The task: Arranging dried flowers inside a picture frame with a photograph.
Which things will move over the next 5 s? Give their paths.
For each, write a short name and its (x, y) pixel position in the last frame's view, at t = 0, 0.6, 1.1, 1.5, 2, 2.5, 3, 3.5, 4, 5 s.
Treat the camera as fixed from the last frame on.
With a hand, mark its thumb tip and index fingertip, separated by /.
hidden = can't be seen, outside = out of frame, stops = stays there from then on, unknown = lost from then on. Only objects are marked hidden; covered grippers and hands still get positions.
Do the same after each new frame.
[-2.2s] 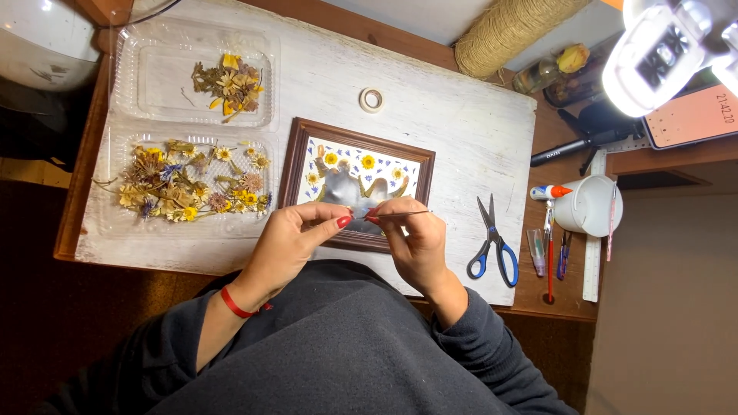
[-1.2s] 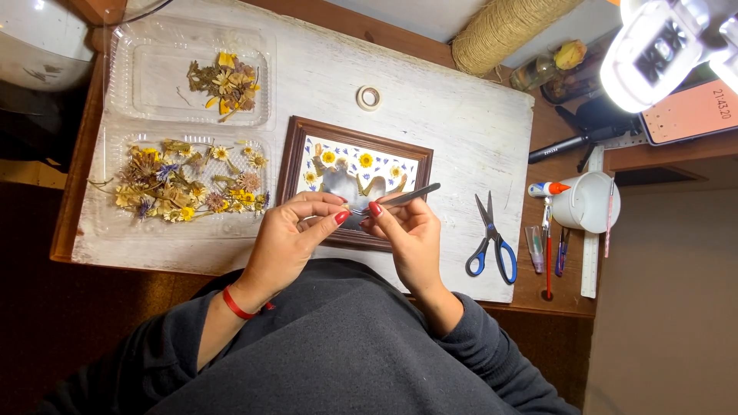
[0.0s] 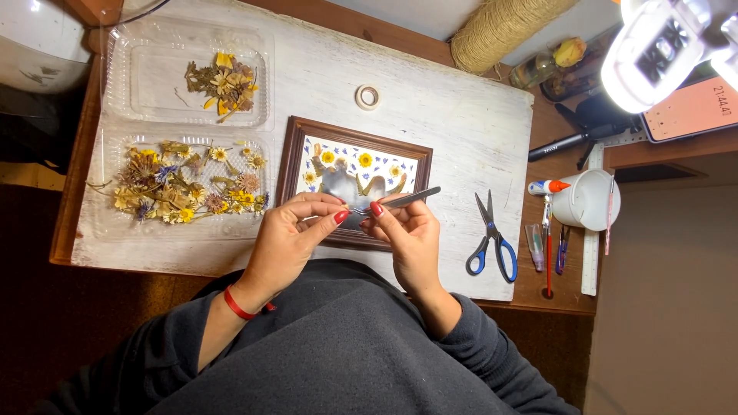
dark metal tweezers: (400, 202) (419, 194) (426, 176) (422, 174) stops
left hand: (338, 219)/(346, 214) (339, 219)/(347, 213) (345, 203)/(350, 194) (365, 197)/(371, 179) (374, 196)/(381, 177) (377, 197)/(382, 180) (378, 199)/(382, 182) (375, 197)/(377, 181) (379, 200)/(381, 178) (379, 210)/(374, 176)
right hand: (381, 209)/(379, 202) (395, 201)/(396, 196) (408, 177)/(411, 176) (404, 176)/(407, 175) (403, 175)/(405, 173) (403, 175)/(405, 173) (404, 175)/(406, 172) stops

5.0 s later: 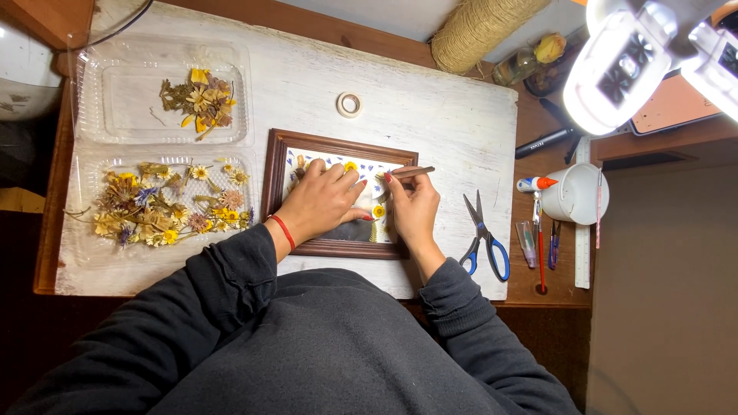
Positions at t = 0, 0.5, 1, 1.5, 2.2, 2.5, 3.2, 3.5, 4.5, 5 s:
dark metal tweezers: (406, 173) (402, 176) (403, 174) (432, 145) (403, 123) (401, 122) (384, 174) (382, 175) (382, 175) (411, 161)
left hand: (365, 216)/(357, 182) (364, 218)/(360, 182) (363, 217)/(361, 182) (366, 210)/(360, 180) (310, 212)/(302, 185) (308, 212)/(302, 184) (316, 222)/(310, 194) (315, 223)/(309, 196) (316, 223)/(309, 197) (339, 221)/(335, 197)
right hand: (390, 177)/(394, 174) (387, 180)/(390, 177) (386, 180)/(388, 176) (412, 151)/(417, 146) (396, 131)/(399, 126) (394, 131)/(397, 126) (380, 176)/(378, 170) (380, 179)/(377, 172) (378, 181)/(375, 174) (399, 167)/(399, 161)

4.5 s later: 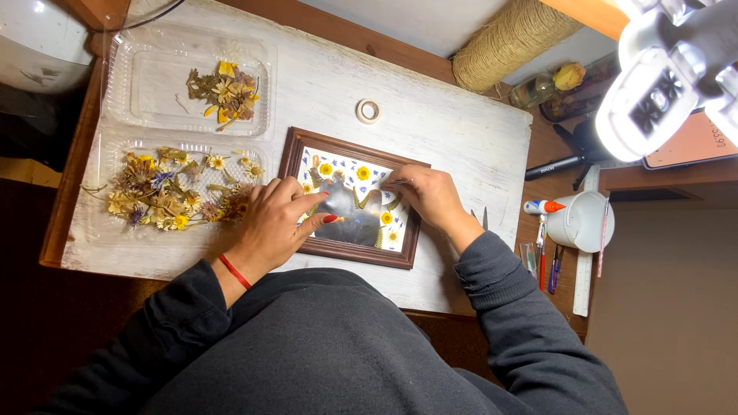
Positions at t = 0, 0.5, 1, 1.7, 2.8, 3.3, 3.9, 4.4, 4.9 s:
dark metal tweezers: (398, 182) (426, 171) (424, 199) (394, 194) (404, 188) (459, 177) (447, 157) stops
small roll of white tape: (369, 111) (369, 111) (369, 111) (369, 111) (369, 111) (369, 111) (369, 113) (360, 158) (338, 274)
left hand: (330, 223)/(325, 197) (352, 223)/(350, 199) (369, 221)/(367, 191) (343, 220)/(314, 193) (332, 222)/(311, 194) (336, 147)/(341, 142) (359, 122)/(368, 115) (360, 171)/(350, 172) (339, 295)/(344, 250)
right hand: (393, 187)/(391, 180) (415, 176)/(415, 170) (420, 199)/(414, 199) (393, 203)/(392, 193) (402, 195)/(389, 187) (458, 175)/(447, 184) (445, 159)/(457, 158) (439, 174)/(443, 169) (347, 286)/(348, 261)

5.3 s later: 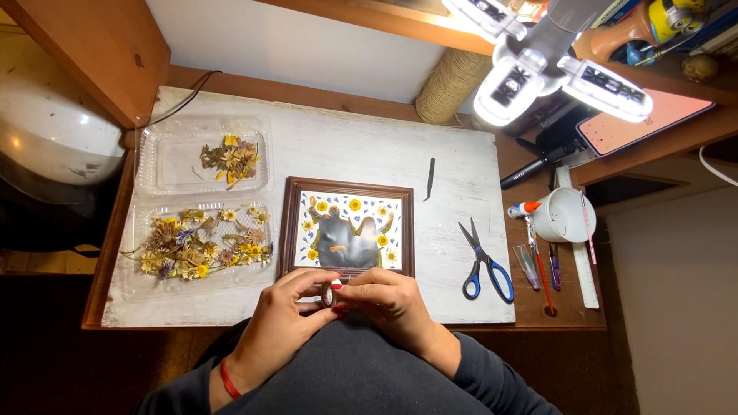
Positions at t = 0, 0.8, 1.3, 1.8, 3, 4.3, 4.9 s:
small roll of white tape: (330, 293) (339, 317) (339, 315) (335, 315) (337, 312) (344, 308) (347, 303)
left hand: (336, 309)/(340, 271) (338, 329)/(353, 272) (334, 326)/(355, 276) (331, 326)/(349, 303) (343, 330)/(347, 301) (344, 321)/(354, 290) (346, 323)/(352, 290)
right hand: (344, 308)/(337, 288) (362, 314)/(359, 309) (358, 317)/(358, 311) (352, 318)/(355, 310) (357, 303)/(366, 288) (362, 295)/(387, 286) (470, 276)/(485, 258)

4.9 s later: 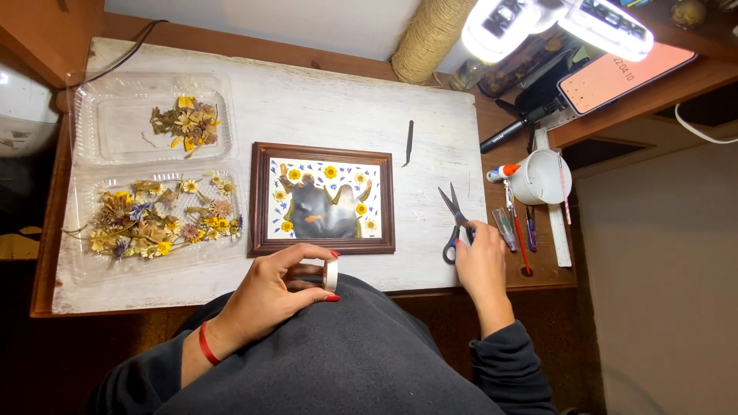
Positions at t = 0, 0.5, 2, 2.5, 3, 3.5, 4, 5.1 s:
small roll of white tape: (331, 274) (330, 271) (335, 279) (337, 283) (338, 282) (336, 282) (316, 125) (311, 115)
blue and black scissors: (461, 222) (462, 224) (402, 273) (399, 273) (399, 275) (398, 285) (470, 218) (454, 218)
left hand: (331, 296)/(336, 261) (329, 296)/(331, 256) (326, 298)/(337, 266) (328, 303)/(341, 270) (330, 305)/(340, 271) (331, 306)/(340, 270) (323, 137)/(318, 114) (354, 194)/(380, 203)
right hand: (457, 243)/(472, 223) (459, 252)/(490, 224) (430, 296)/(408, 256) (429, 297)/(405, 257) (427, 297)/(407, 263) (420, 319)/(397, 277) (461, 239)/(484, 218) (450, 210)/(474, 217)

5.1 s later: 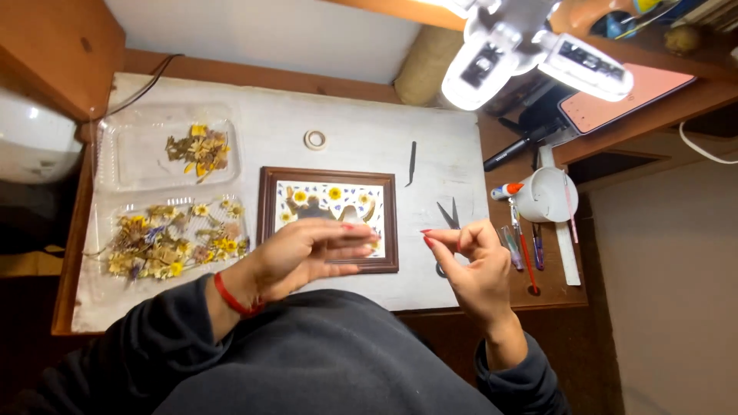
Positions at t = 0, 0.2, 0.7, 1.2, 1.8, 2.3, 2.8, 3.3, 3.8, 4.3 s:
left hand: (342, 225)/(369, 232) (322, 269)/(353, 268) (313, 300)/(342, 294) (308, 310)/(341, 299) (304, 315)/(340, 299) (301, 314)/(338, 294) (310, 296)/(338, 276) (302, 282)/(329, 260) (297, 268)/(320, 246) (293, 261)/(313, 238)
right hand: (437, 238)/(460, 244) (390, 271)/(417, 272) (357, 304)/(379, 300) (353, 306)/(372, 303) (353, 304)/(380, 303) (356, 295)/(382, 293) (395, 246)/(417, 248) (424, 198)/(427, 197) (426, 183)/(429, 183) (396, 161)/(407, 163)

